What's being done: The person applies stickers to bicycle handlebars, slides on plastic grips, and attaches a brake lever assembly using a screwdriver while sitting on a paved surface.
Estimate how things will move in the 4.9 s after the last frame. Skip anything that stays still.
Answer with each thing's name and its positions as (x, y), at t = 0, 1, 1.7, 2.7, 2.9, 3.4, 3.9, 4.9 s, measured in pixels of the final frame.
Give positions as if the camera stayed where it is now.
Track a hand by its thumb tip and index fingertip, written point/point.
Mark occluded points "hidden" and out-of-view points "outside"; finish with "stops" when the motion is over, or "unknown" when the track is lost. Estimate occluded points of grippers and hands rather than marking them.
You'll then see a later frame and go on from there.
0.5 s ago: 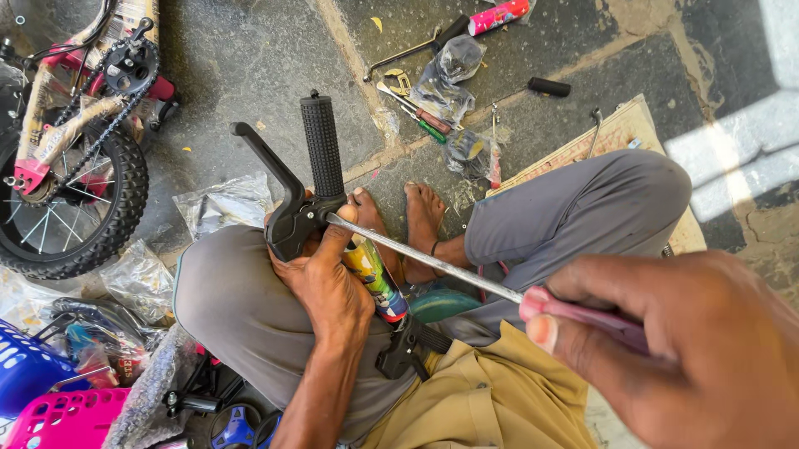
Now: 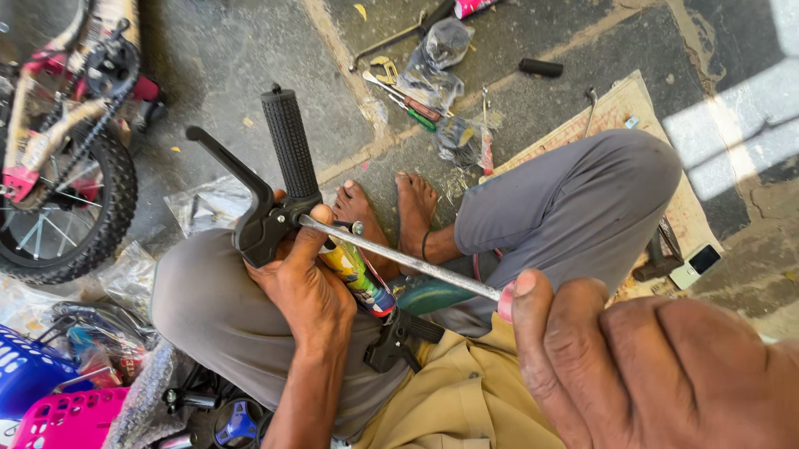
bicycle handlebar with grips, brake levers and pink pad: (352, 269) (349, 270) (361, 274) (272, 273) (256, 281) (261, 278) (324, 129) (352, 172)
long screwdriver with pink handle: (462, 282) (454, 298) (440, 303) (436, 125) (401, 136) (385, 119) stops
long silver stem bolt: (356, 228) (355, 230) (363, 231) (291, 194) (278, 190) hidden hidden hidden
left hand: (323, 214)/(276, 197) (319, 214)/(271, 201) (330, 218)/(279, 203) (52, 281)/(91, 228) outside/(18, 235) (101, 171)/(155, 162) (229, 209)/(261, 190) (281, 189)/(297, 196)
right hand: (546, 315)/(535, 277) (535, 342)/(531, 291) (558, 365)/(528, 319) (474, 153)/(470, 128) (422, 161)/(416, 134) (298, 272)/(282, 251) (311, 147)/(320, 163) (343, 162)/(350, 181)

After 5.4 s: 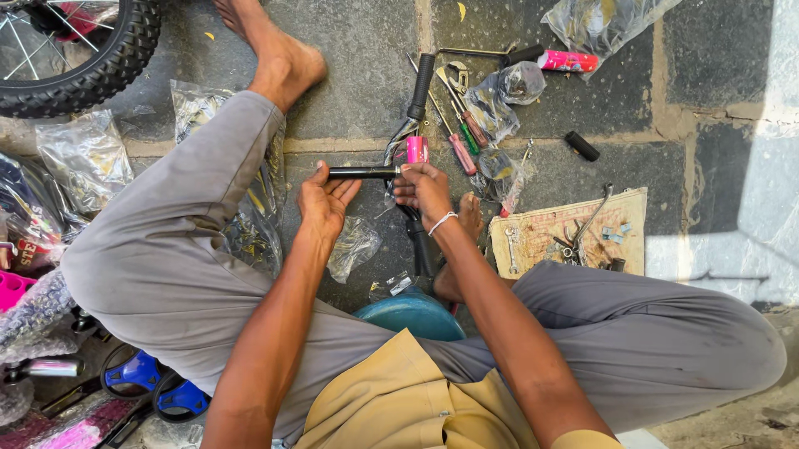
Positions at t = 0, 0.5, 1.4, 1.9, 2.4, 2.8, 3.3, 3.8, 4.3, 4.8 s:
bicycle handlebar with grips, brake levers and pink pad: (415, 157) (416, 157) (416, 158) (417, 159) (418, 160) (417, 162) (403, 164) (395, 178) (392, 180) (409, 175)
long silver stem bolt: (398, 171) (402, 174) (405, 174) (409, 179) (407, 181) (410, 182) (466, 175) (471, 173) (488, 197) (488, 197)
left hand: (321, 162)/(332, 166) (320, 163)/(335, 170) (319, 160)/(334, 170) (318, 161)/(333, 171) (318, 164)/(334, 174) (306, 165)/(324, 175) (425, 183)/(427, 191) (372, 208)/(363, 204) (358, 234)/(344, 237) (326, 188)/(359, 196)
right hand: (404, 169)/(401, 173) (409, 170)/(410, 165) (409, 176)/(406, 166) (410, 180)/(406, 172) (404, 177)/(403, 172) (413, 175)/(408, 176) (483, 189)/(479, 191) (472, 184)/(472, 180) (381, 209)/(405, 208) (414, 233)/(410, 222)

